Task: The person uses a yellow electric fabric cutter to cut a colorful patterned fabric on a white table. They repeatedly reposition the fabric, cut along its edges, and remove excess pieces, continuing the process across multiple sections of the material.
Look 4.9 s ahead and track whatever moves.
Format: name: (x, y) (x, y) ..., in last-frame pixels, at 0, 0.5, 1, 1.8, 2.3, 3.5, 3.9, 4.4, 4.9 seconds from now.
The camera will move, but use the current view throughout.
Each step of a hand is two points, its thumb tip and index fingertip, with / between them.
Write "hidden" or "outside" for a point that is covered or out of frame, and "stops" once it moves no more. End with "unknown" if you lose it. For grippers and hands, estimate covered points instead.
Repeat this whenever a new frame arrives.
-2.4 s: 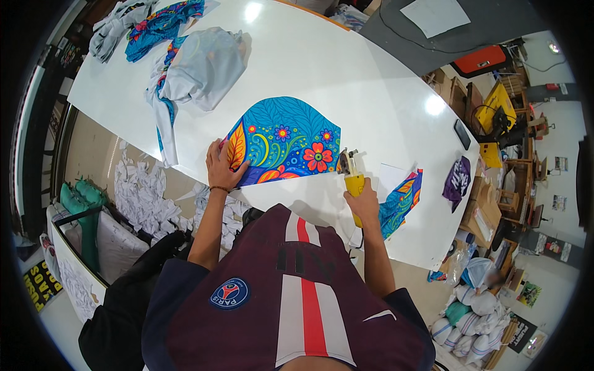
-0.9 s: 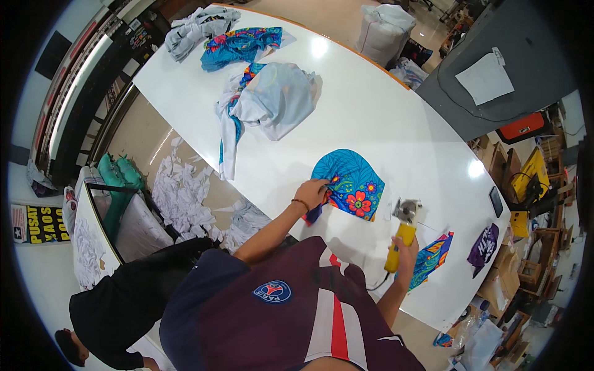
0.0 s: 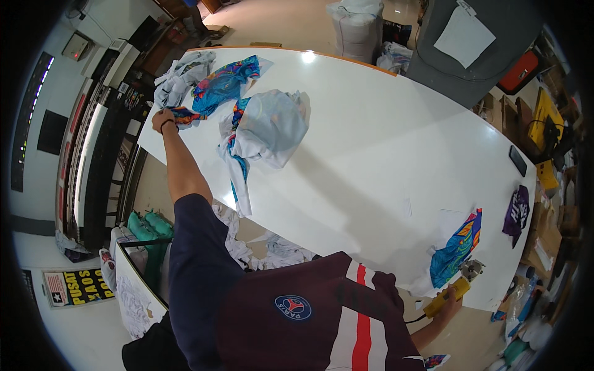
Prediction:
yellow electric fabric cutter: (458, 288) (451, 290) (441, 304) (446, 303) (450, 292) (449, 296) (445, 276) (421, 278) (417, 300)
blue floral fabric piece: (183, 117) (198, 146) stops
blue floral fabric piece: (456, 250) (456, 250) (456, 250) (453, 226) (448, 198) (441, 231) (394, 211) (389, 219) (395, 227)
left hand: (167, 107)/(164, 110) (338, 161)/(329, 141) (336, 244)/(347, 229) (419, 200)/(428, 179) (409, 236)/(415, 199) (398, 246)/(413, 213) (358, 204)/(359, 165) (356, 232)/(344, 206) (339, 222)/(336, 195)
right hand: (451, 286)/(453, 286) (443, 289)/(444, 290) (432, 304)/(435, 304) (439, 302)/(442, 303) (443, 293)/(446, 293) (441, 297)/(444, 298) (435, 282)/(440, 278) (411, 286)/(418, 281) (406, 304)/(421, 301)

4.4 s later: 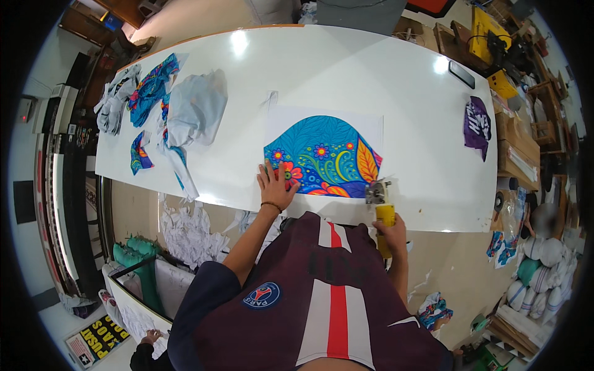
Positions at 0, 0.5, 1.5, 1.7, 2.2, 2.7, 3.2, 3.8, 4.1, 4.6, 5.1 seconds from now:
yellow electric fabric cutter: (384, 213) (390, 237) (397, 219) (397, 218) (397, 213) (397, 206) (400, 188) (401, 190) (398, 222) (390, 244) (369, 227)
blue floral fabric piece: (322, 160) (330, 165) (331, 164) (330, 164) (330, 163) (330, 164) (330, 164) (300, 156) (279, 150) (310, 147) (310, 151)
left hand: (299, 185)/(280, 163) (279, 180)/(267, 154) (282, 184)/(268, 154) unknown
right hand: (376, 224)/(383, 218) (378, 245)/(395, 238) (388, 230)/(404, 222) (389, 228)/(404, 221) (388, 222)/(403, 216) (388, 216)/(404, 211) (391, 198)/(407, 194) (394, 203)/(404, 192) (388, 233)/(399, 224) (378, 257)/(392, 245) (357, 240)/(380, 225)

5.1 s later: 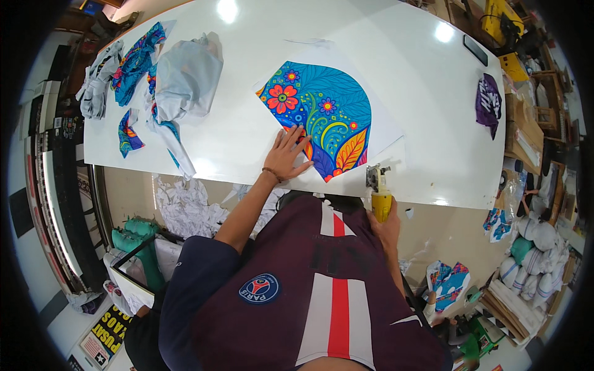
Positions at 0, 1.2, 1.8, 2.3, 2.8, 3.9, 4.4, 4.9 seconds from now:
yellow electric fabric cutter: (381, 198) (378, 190) (381, 174) (387, 151) (391, 125) (367, 73) (344, 62) (307, 52)
right hand: (369, 212)/(391, 196) (370, 201)/(388, 188) (371, 186)/(389, 175) (378, 163)/(394, 152) (387, 138)/(399, 125) (376, 87)/(372, 64) (356, 72)/(348, 51) (318, 64)/(316, 49)

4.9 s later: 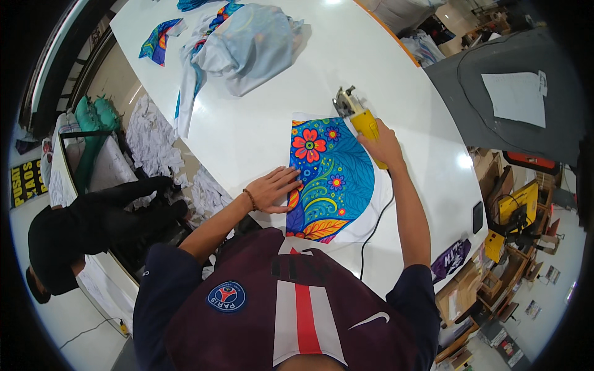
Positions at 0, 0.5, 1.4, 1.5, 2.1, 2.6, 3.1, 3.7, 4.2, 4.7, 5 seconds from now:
yellow electric fabric cutter: (362, 121) (380, 215) (324, 283) (325, 272) (316, 264) (313, 259) (320, 256) (330, 253) (337, 250) (345, 245) (353, 240)
blue floral fabric piece: (329, 178) (286, 155) (329, 184) (327, 183) (318, 187) hidden hidden hidden hidden (318, 187) (320, 186)
left hand: (290, 208)/(299, 181) (280, 151)/(278, 130) (299, 205)/(308, 179) (289, 198)/(296, 171) (289, 213)/(301, 188) unknown
right hand: (361, 139)/(371, 123) (373, 222)/(375, 216) (314, 287)/(321, 286) (313, 277)/(323, 279) (302, 267)/(316, 273) (300, 260)/(311, 269) (306, 256)/(318, 265) (315, 254)/(328, 263) (321, 253)/(335, 261) (331, 251)/(345, 256) (339, 248)/(353, 252)

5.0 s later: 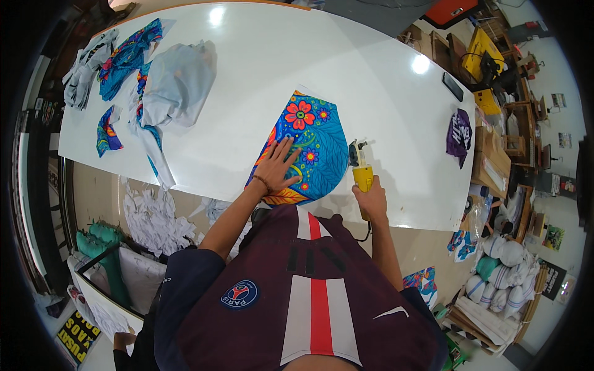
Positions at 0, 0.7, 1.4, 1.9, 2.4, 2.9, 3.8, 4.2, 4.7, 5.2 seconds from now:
yellow electric fabric cutter: (362, 173) (361, 152) (353, 124) (359, 171) (343, 165) (340, 156) (329, 124) (330, 110) (371, 167) (396, 192)
blue floral fabric piece: (302, 148) (301, 150) (300, 151) (259, 149) (260, 149) (260, 149) (261, 149) (260, 146) (163, 133) (107, 128)
right hand: (355, 187)/(370, 183) (358, 166)/(372, 158) (349, 139)/(364, 133) (360, 189)/(370, 176) (342, 183)/(354, 172) (338, 174)/(352, 160) (327, 142)/(341, 130) (326, 124)/(337, 114) (370, 181)/(370, 172) (388, 200)/(389, 196)

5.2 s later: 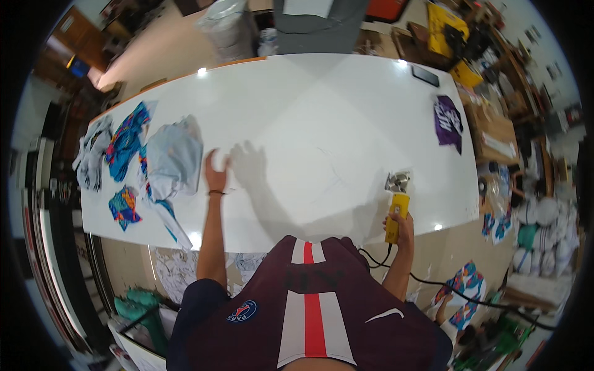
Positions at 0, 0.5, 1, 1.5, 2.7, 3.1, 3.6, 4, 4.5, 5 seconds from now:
yellow electric fabric cutter: (398, 204) (391, 202) (383, 200) (340, 193) (307, 210) (308, 207) (308, 206) (308, 204) (305, 204) (306, 199)
left hand: (228, 158)/(216, 149) (322, 211)/(327, 189) (254, 266)/(253, 260) (323, 223)/(306, 170) (316, 230)/(294, 148) (318, 229)/(317, 167) (317, 225)/(312, 158) (316, 221)/(309, 157) (312, 218)/(306, 158) (314, 209)/(306, 157)
right hand: (392, 214)/(393, 210) (385, 209)/(384, 208) (377, 208)/(378, 204) (336, 219)/(333, 196) (308, 243)/(299, 209) (308, 241)/(301, 206) (307, 237)/(301, 210) (308, 234)/(300, 211) (308, 230)/(299, 212) (309, 221)/(303, 209)

